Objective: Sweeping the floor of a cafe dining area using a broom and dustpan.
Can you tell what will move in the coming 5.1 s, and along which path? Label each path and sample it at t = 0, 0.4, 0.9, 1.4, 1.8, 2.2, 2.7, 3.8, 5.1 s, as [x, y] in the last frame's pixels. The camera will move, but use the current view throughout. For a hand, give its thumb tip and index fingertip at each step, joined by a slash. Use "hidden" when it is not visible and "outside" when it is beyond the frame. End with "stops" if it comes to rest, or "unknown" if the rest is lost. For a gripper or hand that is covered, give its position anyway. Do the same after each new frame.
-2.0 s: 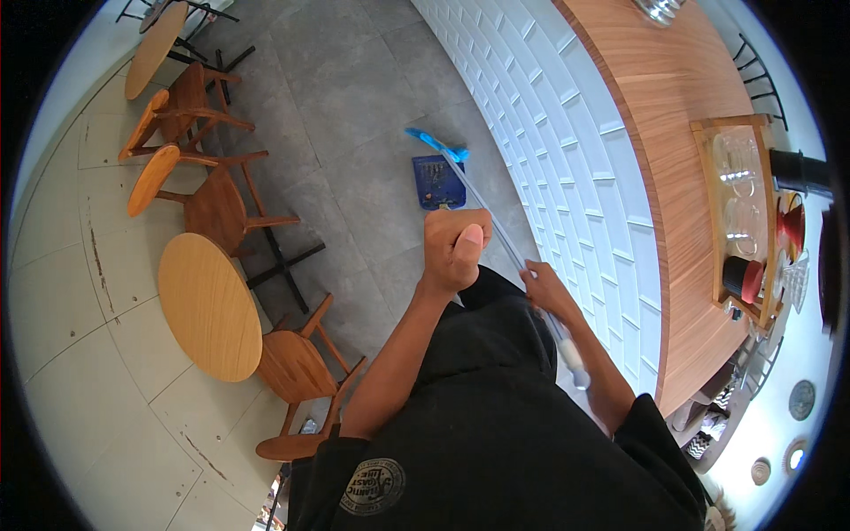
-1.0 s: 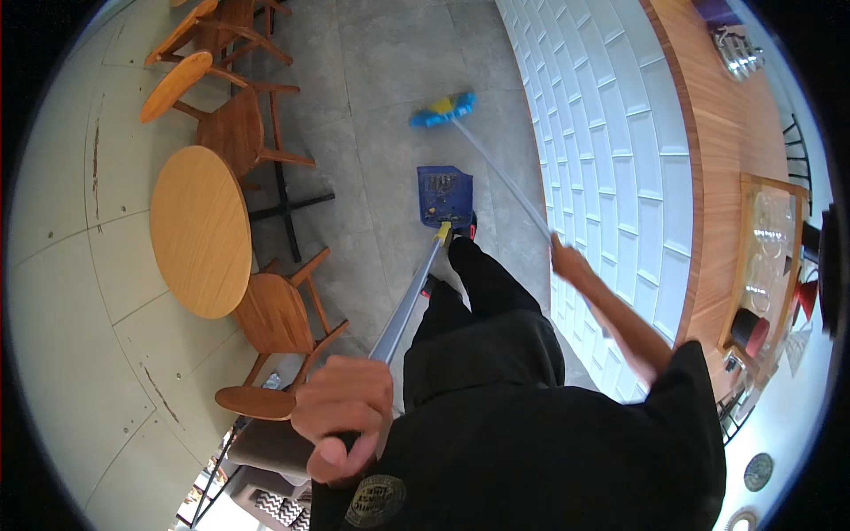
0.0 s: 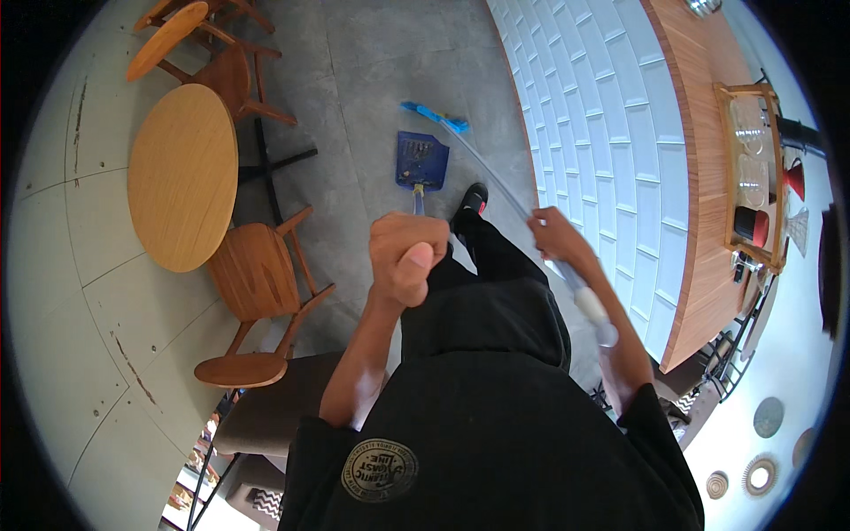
blue broom with long silver handle: [494, 177] [473, 175] [450, 133] [443, 182] [497, 189] [515, 133] [450, 249] [446, 274] [461, 266]
dark blue long-handled dustpan: [421, 170] [416, 163] [385, 199] [337, 263] [366, 326] [435, 367] [390, 403] [381, 460] [373, 465]
left hand: [430, 242]/[421, 259] [472, 231]/[455, 249] [358, 329]/[373, 331] [259, 467]/[297, 451] [295, 498]/[322, 476] [386, 509]/[393, 484] [416, 456]/[417, 442] outside/[403, 518] [386, 499]/[392, 486]
right hand: [527, 221]/[525, 220] [504, 237]/[510, 242] [504, 198]/[508, 186] [519, 250]/[515, 227] [564, 262]/[561, 247] [534, 181]/[534, 180] [476, 309]/[478, 302] [547, 306]/[527, 287] [479, 310]/[484, 303]

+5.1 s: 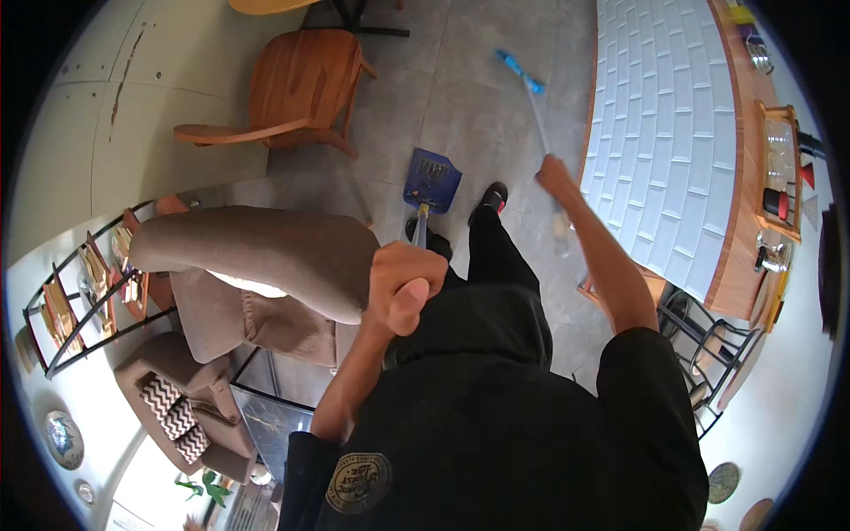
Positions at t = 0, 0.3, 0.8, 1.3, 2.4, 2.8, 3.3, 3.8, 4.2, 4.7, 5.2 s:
blue broom with long silver handle: [539, 122] [473, 202] [476, 182] [467, 179] [489, 247] [489, 259] [498, 276] [604, 112] [584, 211] [581, 275] [566, 354]
dark blue long-handled dustpan: [429, 191] [405, 200] [390, 229] [482, 272] [432, 308] [418, 317] [450, 324] [596, 272] [624, 292] [590, 392] [553, 419]
left hand: [420, 281]/[413, 295] [419, 276]/[412, 287] [388, 325]/[391, 326] [450, 482]/[445, 458] [457, 379]/[444, 371] [456, 382]/[442, 373] [432, 384]/[424, 374] [558, 455]/[531, 441] [582, 446]/[561, 435] [515, 487]/[502, 467] [479, 486]/[473, 471]
right hand: [540, 177]/[545, 174] [511, 279]/[516, 266] [531, 262]/[538, 252] [556, 234]/[541, 211] [517, 319]/[522, 307] [518, 343]/[524, 329] [534, 361]/[538, 349] [600, 158]/[600, 157] [585, 287]/[591, 269] [571, 338]/[576, 330] [553, 418]/[559, 407]

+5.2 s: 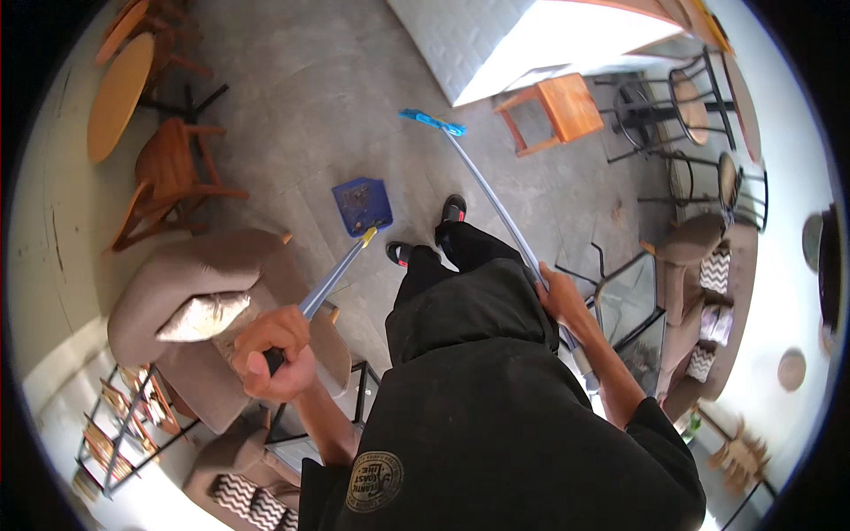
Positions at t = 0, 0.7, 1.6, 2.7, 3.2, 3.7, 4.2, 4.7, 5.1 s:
blue broom with long silver handle: [489, 195] [563, 245] [651, 248] [641, 252] [645, 262] [671, 252] [636, 242] [655, 260] [642, 269]
dark blue long-handled dustpan: [365, 222] [501, 191] [697, 235] [705, 233] [705, 236] [705, 235] [689, 229] [685, 225] [674, 223]
left hand: [250, 357]/[289, 356] [388, 271]/[389, 294] [708, 276]/[682, 286] [708, 236]/[685, 242] [707, 237]/[683, 245] [704, 256]/[682, 260] [686, 260]/[668, 260] [683, 258]/[665, 256] [675, 268]/[660, 265]
right hand: [539, 281]/[542, 265] [589, 345]/[588, 332] [633, 261]/[633, 263] [651, 302]/[650, 296] [661, 332]/[662, 318] [683, 308]/[681, 313] [642, 290]/[641, 289] [674, 320]/[674, 309] [658, 332]/[659, 322]

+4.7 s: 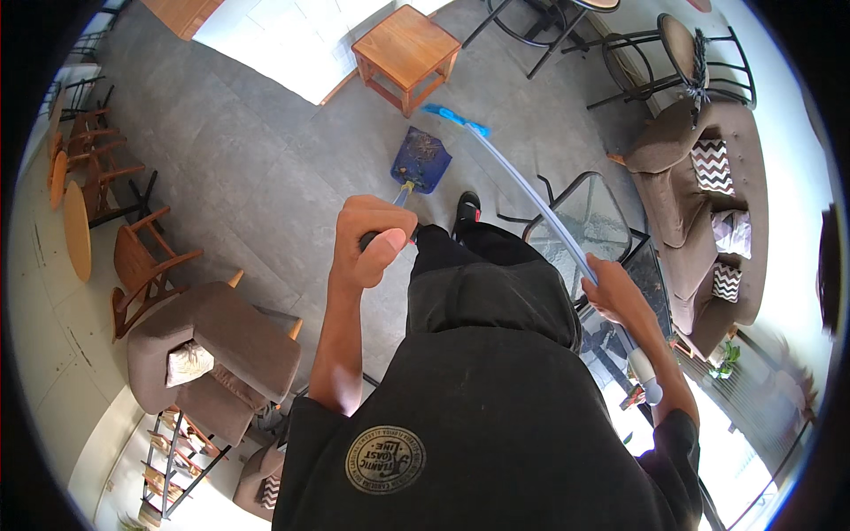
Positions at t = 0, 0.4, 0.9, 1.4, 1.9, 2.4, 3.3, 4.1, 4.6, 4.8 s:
blue broom with long silver handle: [534, 198] [537, 209] [508, 174] [531, 216] [544, 188] [504, 206] [467, 252] [430, 257] [402, 234] [368, 228]
dark blue long-handled dustpan: [417, 169] [381, 181] [377, 194] [400, 204] [463, 232] [429, 277] [346, 314] [274, 320] [204, 325] [194, 340]
left hand: [401, 239]/[381, 243] [397, 259]/[377, 259] [381, 266]/[368, 269] [386, 267]/[372, 269] [368, 332]/[359, 336] [345, 368]/[338, 369] [321, 363]/[319, 359] [238, 387]/[257, 384] [209, 390]/[224, 382] [203, 410]/[219, 402]
right hand: [587, 282]/[591, 262] [581, 294]/[585, 276] [523, 232]/[527, 231] [572, 292]/[573, 284] [552, 238]/[556, 237] [510, 267]/[514, 265] [497, 314]/[504, 313] [524, 345]/[520, 323] [511, 349]/[507, 334] [480, 327]/[480, 320]

